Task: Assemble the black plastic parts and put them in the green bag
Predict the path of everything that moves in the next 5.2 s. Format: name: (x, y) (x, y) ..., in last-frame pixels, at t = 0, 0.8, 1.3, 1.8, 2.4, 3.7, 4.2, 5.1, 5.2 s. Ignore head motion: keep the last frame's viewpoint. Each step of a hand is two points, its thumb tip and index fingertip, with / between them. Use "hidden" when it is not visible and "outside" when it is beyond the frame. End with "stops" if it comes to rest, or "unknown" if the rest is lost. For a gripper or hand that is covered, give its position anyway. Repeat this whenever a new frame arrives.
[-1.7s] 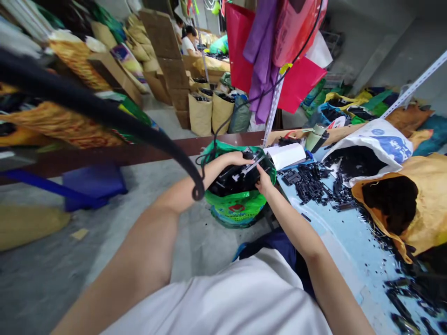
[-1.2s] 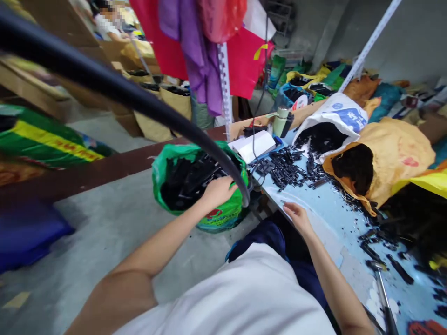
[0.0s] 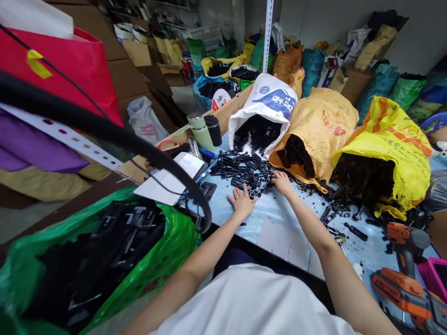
black plastic housing: hidden (293, 245) (289, 247) (292, 230) (294, 227) (284, 236) (277, 230) (278, 235) (279, 235)
short black plastic link: hidden (248, 199) (277, 227) (280, 228) (277, 222) hidden hidden (255, 228) (255, 228)
long black plastic arm: hidden hidden hidden hidden hidden hidden (332, 192) (291, 241) (291, 239)
left hand: (254, 198)/(243, 187) (257, 201)/(254, 198) (275, 232)/(279, 226) (280, 230)/(283, 222) (278, 223)/(281, 217) (275, 232)/(283, 222) (273, 232)/(278, 226) (284, 244)/(281, 232) (286, 245)/(283, 232)
right hand: (274, 185)/(270, 186) (296, 256)/(296, 247) (293, 233)/(286, 223) (288, 235)/(284, 218) (291, 228)/(293, 218) (307, 211)/(305, 203) (331, 200)/(329, 201) (289, 242)/(293, 240) (290, 241)/(294, 240)

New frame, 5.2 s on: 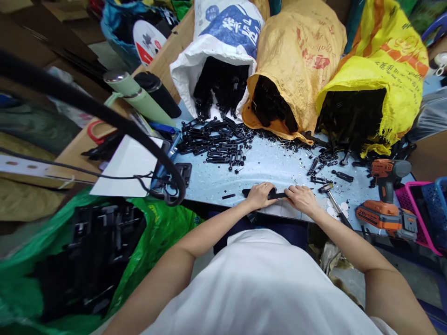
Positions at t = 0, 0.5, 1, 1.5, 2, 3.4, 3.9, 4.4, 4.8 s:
black plastic housing: (271, 194) (273, 190) (273, 190) (274, 189) (276, 191) (284, 222) (268, 149) stops
short black plastic link: (247, 193) (264, 198) (263, 196) (264, 197) (265, 200) hidden hidden hidden hidden
long black plastic arm: (282, 195) (291, 200) (297, 201) (297, 201) (289, 200) hidden hidden hidden hidden
black plastic housing: hidden hidden hidden hidden hidden hidden hidden (281, 150) (275, 183)
left hand: (279, 201)/(275, 190) (253, 148)/(256, 147) (256, 181)/(258, 179) (259, 187)/(263, 184) (263, 190)/(268, 184) (268, 216)/(289, 202) (276, 151)/(272, 140) (233, 155)/(234, 154) (233, 156)/(234, 152)
right hand: (282, 197)/(286, 195) (293, 192)/(294, 189) (296, 150)/(293, 149) (296, 170)/(294, 168) (286, 192)/(284, 190) (280, 188)/(273, 181) (290, 125)/(293, 117) (278, 157)/(275, 152) (271, 187)/(273, 178)

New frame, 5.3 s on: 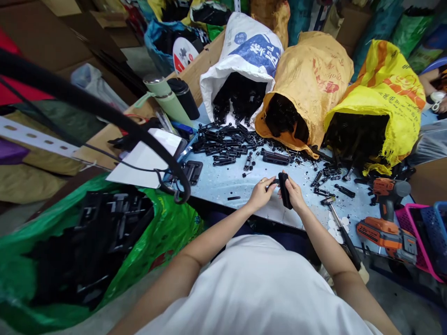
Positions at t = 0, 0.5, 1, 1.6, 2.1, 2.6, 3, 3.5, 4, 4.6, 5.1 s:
black plastic housing: (285, 190) (287, 187) (284, 189) (276, 196) stops
short black plastic link: (272, 183) (273, 184) (275, 182) hidden hidden (261, 197) (258, 198) (257, 196) (267, 206) stops
left hand: (274, 184)/(277, 177) (276, 183)/(279, 176) (276, 179)/(282, 170) (274, 200)/(285, 195) (277, 202)/(280, 195) (283, 206)/(285, 199) (285, 218)/(283, 202) (286, 212)/(281, 201) (288, 196)/(286, 185) (262, 143)/(264, 141) (257, 187)/(260, 189)
right hand: (284, 181)/(277, 173) (284, 182)/(278, 171) (283, 185)/(281, 170) (346, 165)/(351, 159) (347, 170)/(359, 167) (293, 217)/(296, 215) (290, 216)/(294, 214) (292, 209)/(295, 206) (294, 207)/(298, 205) (298, 203)/(298, 200) (308, 162)/(304, 161)

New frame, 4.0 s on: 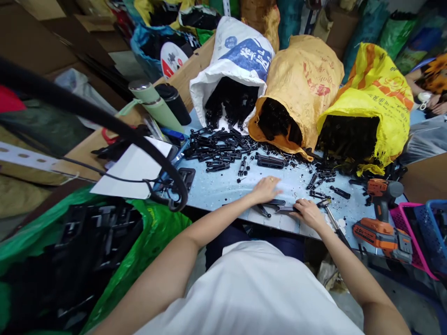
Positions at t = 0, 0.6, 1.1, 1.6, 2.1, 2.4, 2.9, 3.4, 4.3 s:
black plastic housing: (272, 202) (270, 202) (270, 202) (272, 202) (272, 202) (271, 201) (277, 205) (279, 234) (267, 216)
long black plastic arm: (290, 212) (291, 213) (291, 215) (291, 215) (291, 215) (284, 213) (286, 213) (296, 240) (286, 218)
left hand: (284, 198)/(282, 187) (256, 145)/(257, 143) (252, 191)/(255, 192) (255, 196)/(256, 201) (257, 199)/(259, 196) (257, 199)/(260, 194) (276, 209)/(277, 198) (278, 219)/(270, 224) (268, 203)/(260, 206)
right hand: (290, 209)/(294, 207) (294, 205)/(294, 202) (302, 162)/(299, 162) (299, 178)/(298, 177) (285, 203)/(290, 203) (284, 206)/(283, 206) (285, 213)/(285, 204) (299, 235)/(303, 233) (327, 162)/(333, 156)

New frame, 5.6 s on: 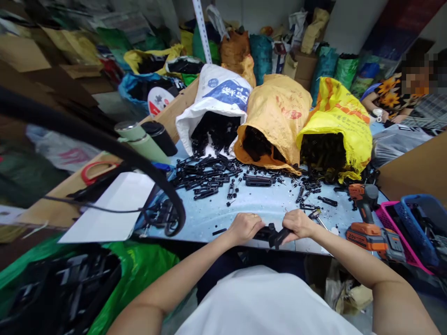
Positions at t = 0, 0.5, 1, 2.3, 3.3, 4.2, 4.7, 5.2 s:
black plastic housing: (265, 234) (263, 231) (267, 233) (270, 216) (276, 251) (257, 190) stops
long black plastic arm: (283, 234) (283, 235) (285, 233) (283, 216) (292, 249) hidden hidden hidden
short black plastic link: hidden hidden hidden hidden hidden hidden (222, 190) (259, 207)
left hand: (263, 220)/(256, 228) (263, 222)/(251, 229) (268, 223)/(255, 229) (268, 208)/(255, 214) (262, 254)/(263, 248) (240, 187)/(235, 183) (226, 193)/(226, 190) (258, 210)/(264, 201)
right hand: (281, 246)/(285, 231) (274, 241)/(282, 230) (273, 237)/(275, 225) (273, 222)/(276, 210) (307, 248)/(302, 253) (251, 156)/(255, 154) (286, 222)/(282, 215) (270, 214)/(266, 207)

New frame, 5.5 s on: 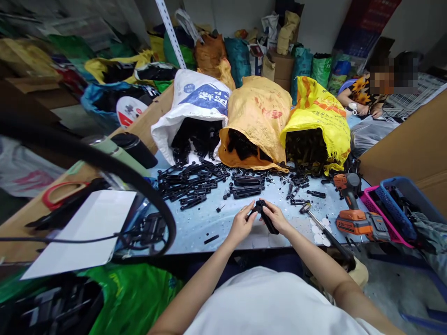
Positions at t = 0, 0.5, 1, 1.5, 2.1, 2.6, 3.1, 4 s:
black plastic housing: (267, 218) (270, 207) (274, 215) (272, 208) (269, 201) (267, 205) (265, 211) (256, 223)
short black plastic link: (250, 213) (254, 209) (254, 209) (253, 209) (257, 207) (257, 203) (255, 200) (238, 221)
left hand: (255, 212)/(257, 201) (257, 211)/(261, 201) (251, 197)/(255, 189) (258, 208)/(262, 202) (260, 206)/(262, 196) (258, 202)/(262, 189) (256, 200)/(260, 195) (258, 226)/(261, 216)
right hand: (262, 207)/(257, 199) (265, 207)/(258, 195) (264, 211)/(259, 200) (263, 208)/(260, 195) (264, 207)/(257, 193) (264, 204)/(260, 187) (260, 207)/(259, 191) (293, 169)/(294, 171)

